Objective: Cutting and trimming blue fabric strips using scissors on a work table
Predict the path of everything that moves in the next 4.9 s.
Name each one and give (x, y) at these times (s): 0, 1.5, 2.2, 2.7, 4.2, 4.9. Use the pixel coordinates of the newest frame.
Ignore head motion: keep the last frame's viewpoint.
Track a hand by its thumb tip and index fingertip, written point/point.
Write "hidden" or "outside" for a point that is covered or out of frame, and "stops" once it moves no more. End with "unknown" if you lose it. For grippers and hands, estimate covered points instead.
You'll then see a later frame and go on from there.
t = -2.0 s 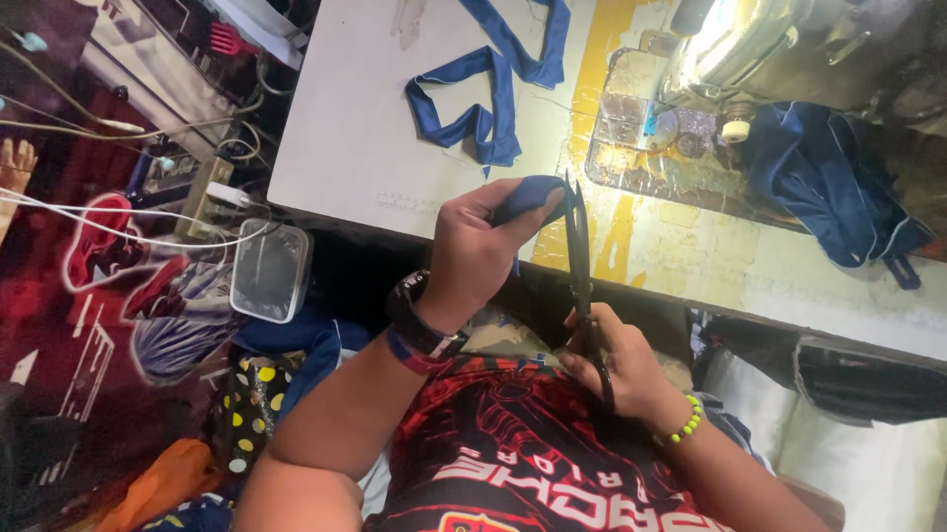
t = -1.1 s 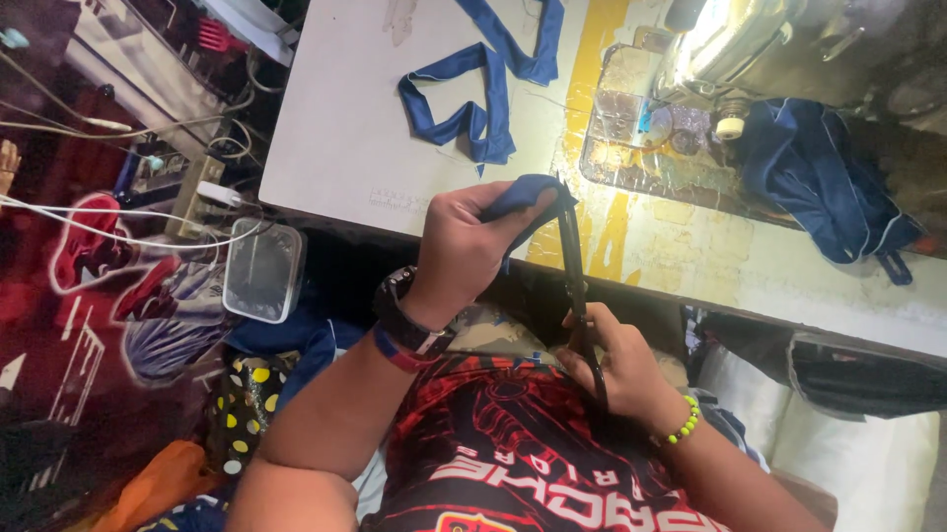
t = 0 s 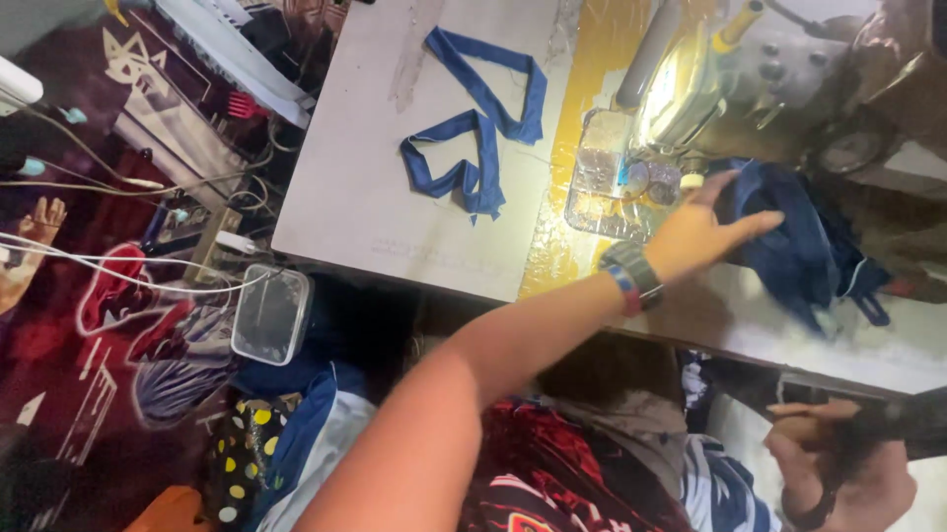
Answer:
large black scissors: (873, 426) (593, 312) (559, 316) (541, 340) (536, 319) (549, 321)
blue fabric strip loop: (459, 163) (459, 163) (459, 163) (440, 181) (454, 193) (456, 202)
left hand: (774, 218)/(735, 174) (498, 300)/(494, 291) (461, 217)/(459, 222) (457, 236)/(454, 236) (458, 246)/(455, 254) (469, 269)/(468, 272)
right hand: (776, 428)/(824, 407) (579, 364)/(587, 362) (551, 376)/(562, 369) (543, 402)/(546, 390) (539, 395)/(542, 376) (546, 385)/(556, 383)

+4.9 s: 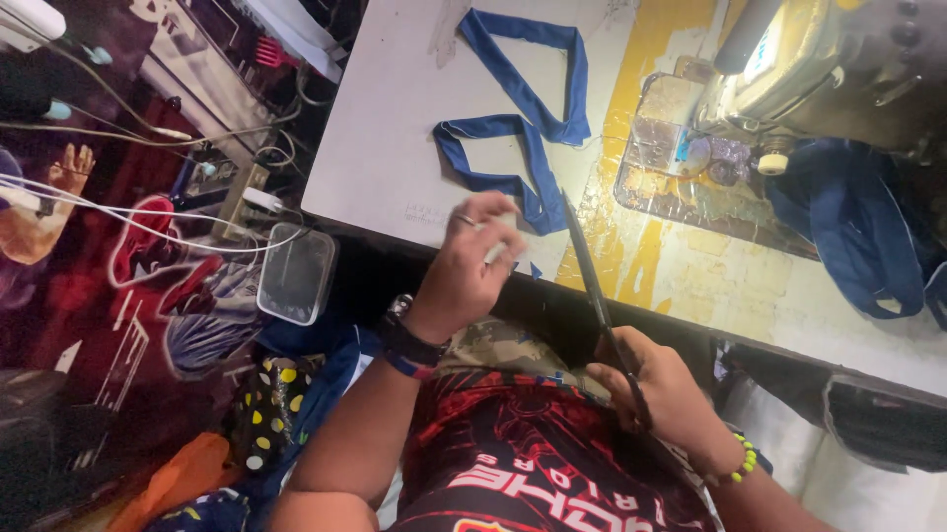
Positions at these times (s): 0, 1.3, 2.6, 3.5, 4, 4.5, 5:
large black scissors: (598, 303) (555, 298) (530, 301) (718, 290) (748, 272) (743, 253) (738, 263)
blue fabric strip loop: (506, 170) (500, 203) (483, 213) (586, 365) (598, 319) (600, 297) (589, 303)
left hand: (523, 245)/(520, 248) (483, 215)/(482, 215) (465, 222)/(467, 220) (576, 366)/(562, 368) (592, 325)/(582, 301) (587, 294)/(573, 291) (612, 303)/(601, 296)
right hand: (590, 369)/(600, 368) (557, 371)/(557, 359) (534, 376)/(533, 361) (621, 370)/(655, 336) (636, 330)/(685, 309) (635, 314)/(680, 299) (622, 317)/(667, 294)

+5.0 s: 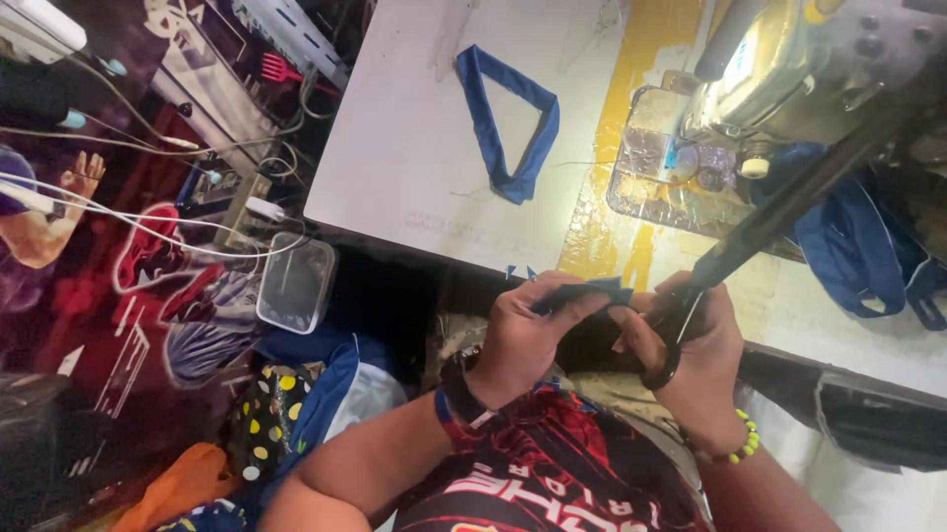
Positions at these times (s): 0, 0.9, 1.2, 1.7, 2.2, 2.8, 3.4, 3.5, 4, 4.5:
large black scissors: (725, 260) (589, 313) (587, 308) (587, 308) (597, 319) (592, 318) (592, 313) (593, 312) (629, 325) (883, 427)
blue fabric strip loop: (583, 299) (553, 233) (555, 233) (552, 233) (549, 227) (552, 228) (555, 233) (556, 233) (554, 237) (839, 365)
left hand: (605, 299)/(595, 294) (567, 219)/(555, 232) (567, 219)/(555, 231) (564, 217)/(556, 231) (565, 218)/(566, 217) (571, 235)/(573, 228) (573, 239)/(578, 231) (572, 242)/(578, 233) (572, 235)/(577, 228) (865, 320)/(847, 339)
right hand: (616, 315)/(658, 292) (565, 378)/(571, 342) (568, 371)/(576, 339) (569, 364)/(579, 342) (580, 397)/(587, 361) (577, 391)/(583, 356) (577, 385)/(583, 356) (580, 382)/(583, 357) (599, 389)/(609, 363) outside/(895, 441)

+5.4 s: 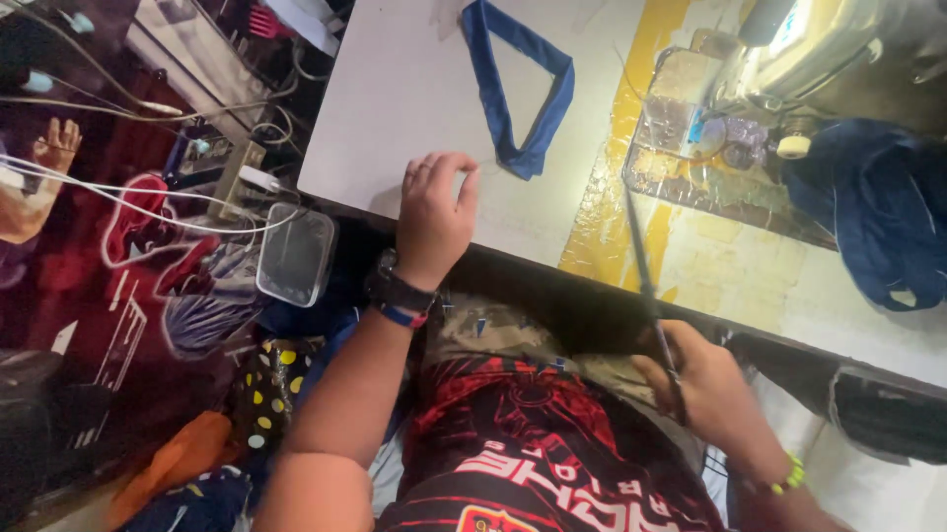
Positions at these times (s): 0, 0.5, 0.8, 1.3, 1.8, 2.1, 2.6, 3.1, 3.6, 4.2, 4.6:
large black scissors: (648, 296) (567, 247) (569, 244) (589, 265) (578, 272) (586, 273) (584, 271) (583, 275) (583, 269) (593, 280) (577, 288)
blue fabric strip loop: (519, 86) (519, 86) (519, 86) (519, 86) (519, 86) (519, 86) (519, 86) (519, 86) (519, 86) (535, 129) (544, 132)
left hand: (474, 172)/(473, 171) (504, 173)/(499, 176) (494, 182)/(489, 189) (517, 170)/(520, 166) (509, 182)/(504, 181) (517, 199)/(509, 197) (529, 218)/(494, 204) (520, 192)/(510, 197) (497, 195)/(502, 207) (535, 178)/(530, 177) (534, 170)/(527, 180)
right hand: (635, 361)/(645, 349) (557, 308)/(562, 308) (563, 310)/(567, 306) (577, 334)/(576, 324) (574, 346)/(573, 339) (574, 342)/(574, 339) (576, 340)/(576, 339) (577, 343)/(576, 340) (575, 344)/(576, 341) (584, 362)/(581, 349) (577, 381)/(576, 370)

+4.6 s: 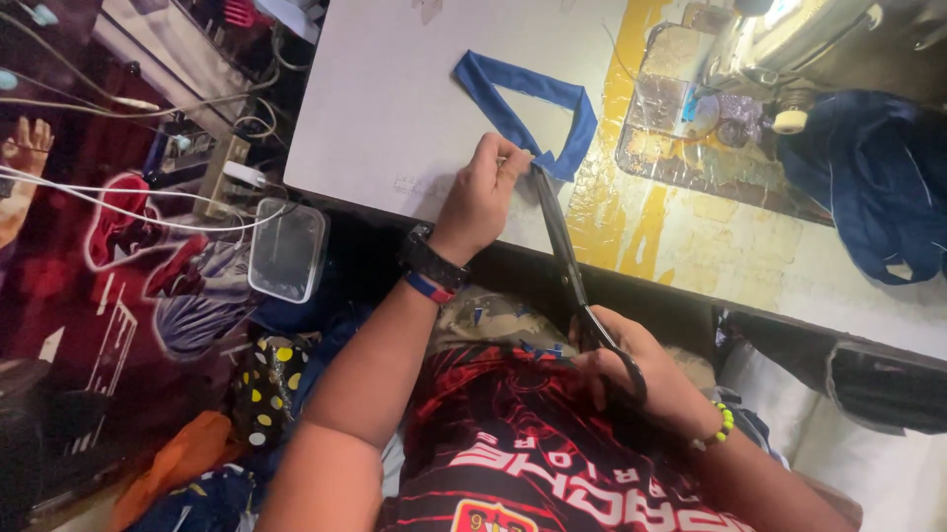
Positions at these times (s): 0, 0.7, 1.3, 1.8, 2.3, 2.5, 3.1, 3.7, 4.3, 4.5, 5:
large black scissors: (571, 273) (570, 268) (643, 284) (722, 242) (702, 262) (684, 266) (675, 263) (654, 262) (671, 252) (673, 234) (622, 290)
blue fabric strip loop: (533, 114) (534, 114) (537, 113) (601, 383) (576, 346) (591, 327) (560, 310) (561, 327) (536, 288) (538, 283) (513, 217)
left hand: (524, 154)/(517, 165) (526, 160)/(517, 173) (536, 179)/(554, 167) (581, 345)/(585, 379) (567, 400)/(554, 360) (598, 370)/(609, 303) (577, 301)/(580, 296) (554, 315)/(590, 294) (560, 286)/(556, 276) (552, 257)/(539, 268) (534, 179)/(520, 183)
right hand: (575, 367)/(573, 356) (568, 352)/(568, 340) (610, 337)/(621, 321) (623, 327)/(672, 268) (631, 335)/(660, 311) (599, 337)/(632, 312) (586, 317)/(624, 291) (580, 322)/(616, 287) (588, 298)/(630, 271) (587, 270)/(642, 244) (596, 359)/(606, 321)

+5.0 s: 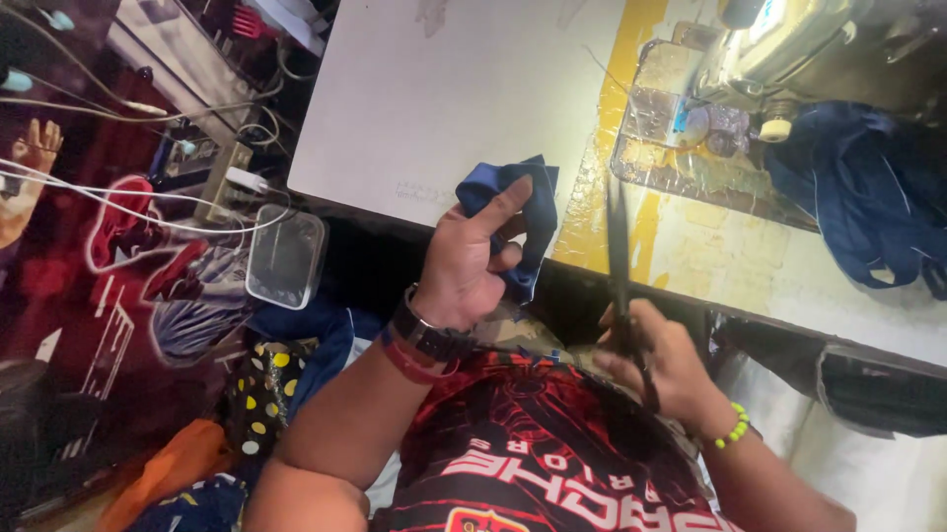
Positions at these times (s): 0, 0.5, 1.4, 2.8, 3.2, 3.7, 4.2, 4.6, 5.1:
large black scissors: (620, 293) (588, 291) (590, 284) (588, 287) (592, 284) (604, 286) (606, 293) stops
blue fabric strip loop: (518, 214) (535, 205) (537, 205) (535, 202) (541, 202) (532, 198) (531, 192) (537, 178) (547, 173)
left hand: (536, 180)/(523, 185) (558, 177)/(544, 178) (565, 185)/(551, 185) (565, 189)/(553, 180) (571, 187)/(560, 183) (557, 182)/(544, 174) (556, 178)/(536, 173) (555, 179)/(557, 166) (568, 179)/(569, 167)
right hand: (595, 360)/(604, 323) (572, 370)/(574, 330) (571, 361)/(574, 323) (571, 342)/(581, 322) (567, 351)/(578, 321) (574, 351)/(587, 325) (586, 363)/(596, 338) (591, 364)/(599, 334) (590, 369)/(594, 341)

